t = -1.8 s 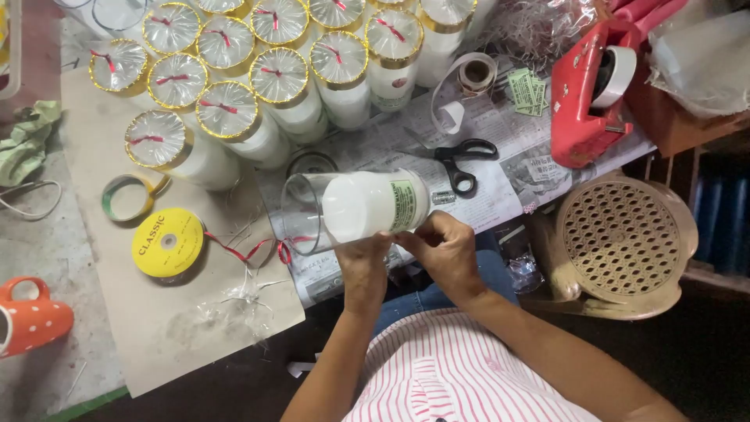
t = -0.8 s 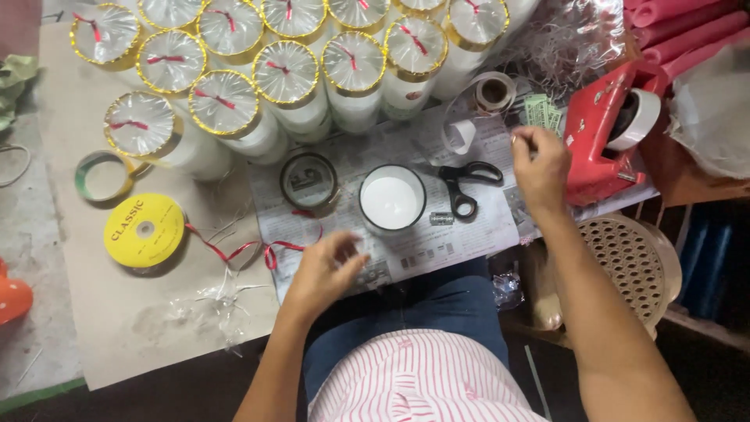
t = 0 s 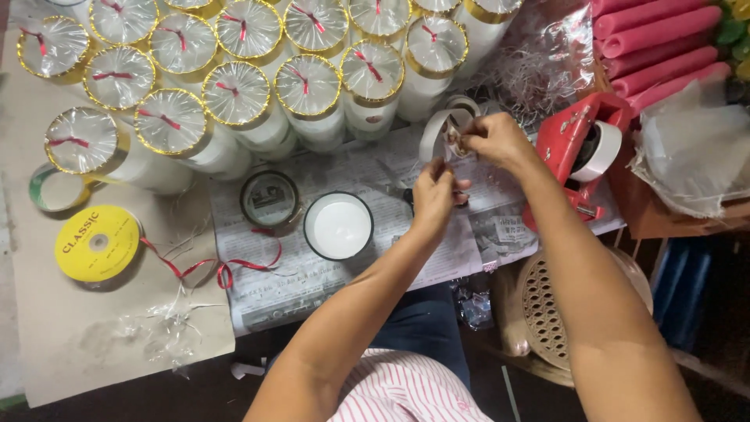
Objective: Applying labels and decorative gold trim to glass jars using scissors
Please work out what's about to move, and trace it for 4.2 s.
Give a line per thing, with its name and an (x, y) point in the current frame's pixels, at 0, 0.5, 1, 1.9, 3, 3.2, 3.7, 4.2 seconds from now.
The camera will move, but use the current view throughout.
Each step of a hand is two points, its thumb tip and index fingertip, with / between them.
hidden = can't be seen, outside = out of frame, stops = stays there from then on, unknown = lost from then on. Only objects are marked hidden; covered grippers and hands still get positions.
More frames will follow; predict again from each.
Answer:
small oval sticker: hidden hidden hidden (452, 147) (491, 142) (480, 172) (446, 243) (447, 282)
left hand: (450, 170)/(442, 160) (458, 158)/(452, 154) (462, 159)/(462, 149) (455, 164)/(454, 158) (433, 169)/(396, 130) (461, 209)/(468, 171) (433, 275)/(443, 236) (319, 281)/(285, 219)
right hand: (458, 141)/(460, 138) (460, 134)/(460, 128) (471, 142)/(471, 143) (471, 144)/(467, 138) (507, 145)/(502, 143) (490, 174)/(484, 172) (457, 252)/(457, 244) (457, 290)/(457, 284)

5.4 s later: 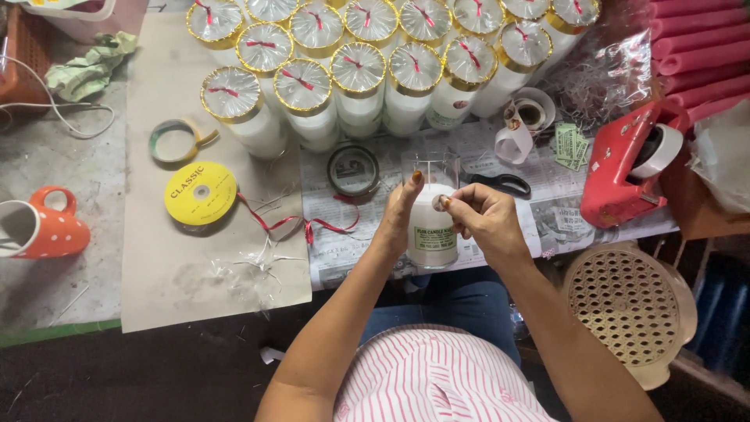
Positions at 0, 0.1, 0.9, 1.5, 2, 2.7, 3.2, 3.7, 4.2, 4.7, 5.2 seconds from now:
open glass jar with white candle: (434, 217) (433, 218) (431, 177) stops
roll of shiny gold tape: (353, 171) (353, 171) (353, 171) (350, 179) (408, 259) (420, 265) (434, 257) (420, 252) (419, 257) (391, 237) (349, 179)
left hand: (427, 173)/(442, 183) (426, 174)/(440, 182) (406, 203)/(397, 155) (345, 193)/(348, 184) (389, 264)/(400, 256) (415, 266)/(424, 258) (432, 269)/(439, 271) (438, 272)/(432, 268) (438, 270)/(432, 270) (419, 251)/(404, 253) (383, 202)/(361, 211)
right hand: (448, 202)/(447, 203) (447, 202)/(448, 204) (415, 208)/(452, 154) (421, 213)/(460, 158) (424, 255)/(411, 247) (437, 261)/(431, 259) (469, 234)/(460, 230) (456, 248)/(451, 243) (455, 253)/(453, 249) (462, 224)/(463, 227) (484, 201)/(484, 203)

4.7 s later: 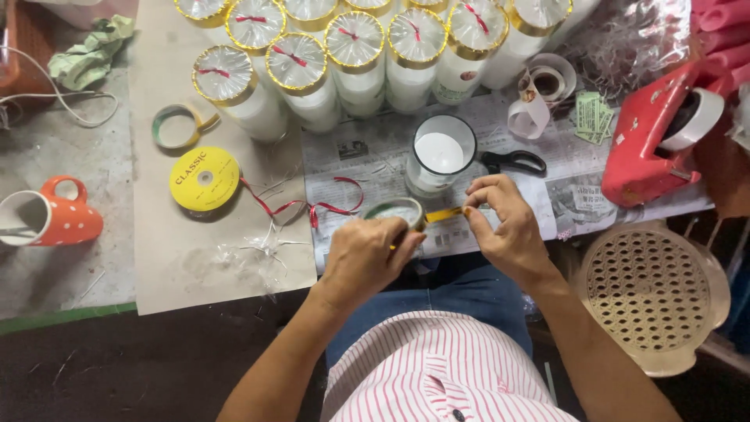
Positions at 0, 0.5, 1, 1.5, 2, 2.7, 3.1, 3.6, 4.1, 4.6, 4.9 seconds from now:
roll of shiny gold tape: (393, 223) (346, 163) (349, 156) (353, 154) (355, 152) (361, 147) (362, 150) (357, 152) (364, 128) (374, 139) (375, 152)
left hand: (420, 237)/(405, 239) (382, 187)/(360, 197) (384, 181)/(363, 188) (388, 179)/(367, 186) (390, 176)/(368, 184) (391, 176)/(373, 177) (390, 180)/(373, 181) (390, 181)/(371, 182) (398, 156)/(376, 157) (416, 165)/(392, 170) (422, 169)/(396, 180)
right hand: (467, 208)/(469, 211) (491, 182)/(491, 185) (491, 181)/(492, 182) (494, 180)/(493, 181) (495, 174)/(496, 175) (485, 142)/(495, 138) (469, 185)/(478, 155) (422, 195)/(481, 131) (416, 183)/(465, 124) (439, 192)/(453, 116) (423, 191)/(480, 118)

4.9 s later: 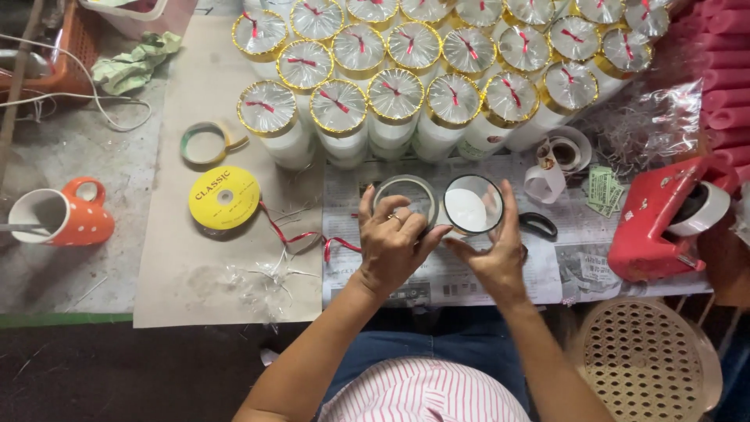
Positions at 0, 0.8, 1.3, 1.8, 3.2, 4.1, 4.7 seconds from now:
open glass jar with white candle: (470, 207) (457, 220) (460, 216) (460, 218) (464, 218) (458, 228) (465, 218)
roll of shiny gold tape: (404, 205) (397, 170) (396, 199) (393, 214) (399, 205) (398, 172) (401, 215)
left hand: (447, 227)/(420, 233) (420, 205)/(404, 196) (435, 226)/(414, 226) (433, 234)/(413, 241) (437, 233)/(419, 233) (415, 210)/(401, 203) (442, 236)/(420, 241)
right hand: (442, 245)/(506, 185) (437, 250)/(478, 192) (464, 256)/(460, 180) (425, 247)/(494, 205) (486, 251)/(463, 184) (436, 254)/(481, 202) (474, 256)/(463, 188)

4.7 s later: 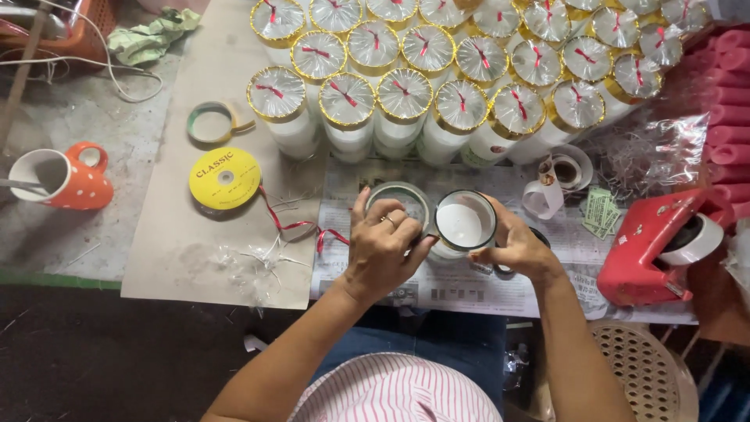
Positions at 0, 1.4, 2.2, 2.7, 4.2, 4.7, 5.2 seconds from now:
open glass jar with white candle: (462, 223) (465, 231) (449, 225) stops
roll of shiny gold tape: (397, 212) (391, 196) (393, 191) (387, 208) (386, 198) (382, 209) (363, 192)
left hand: (436, 237)/(413, 240) (408, 231)/(395, 227) (422, 223)/(407, 217) (422, 235)/(406, 234) (412, 231)/(401, 224) (416, 237)/(402, 233) (375, 229)/(364, 223)
right hand: (466, 261)/(462, 193) (431, 248)/(498, 212) (451, 265)/(450, 188) (422, 255)/(485, 206) (457, 260)/(439, 193) (417, 265)/(480, 216) (415, 249)/(478, 208)

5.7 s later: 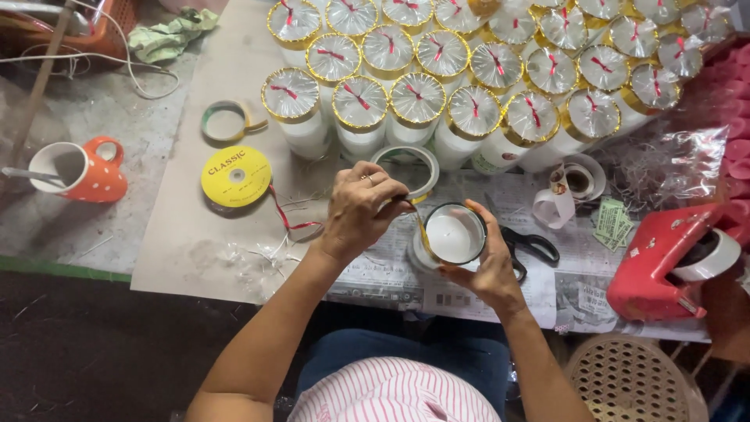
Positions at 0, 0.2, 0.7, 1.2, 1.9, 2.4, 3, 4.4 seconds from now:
roll of shiny gold tape: (403, 175) (415, 179) (397, 199) (387, 207) (411, 175) (413, 189) (407, 192) (351, 204)
black-handled scissors: (519, 246) (519, 246) (519, 246) (519, 246) (519, 246) (519, 246) (550, 251) (510, 242)
left hand: (412, 202)/(406, 199) (421, 208)/(415, 201) (421, 231)/(407, 230) (413, 236)/(402, 235) (422, 204)/(414, 197) (422, 212)/(415, 209) (419, 219)/(410, 214) (377, 243)/(383, 207)
right hand: (437, 273)/(471, 204) (443, 275)/(461, 206) (467, 261)/(449, 197) (415, 252)/(478, 211) (435, 277)/(465, 206) (525, 254)/(529, 230) (571, 271)/(553, 251) (520, 265)/(522, 246)

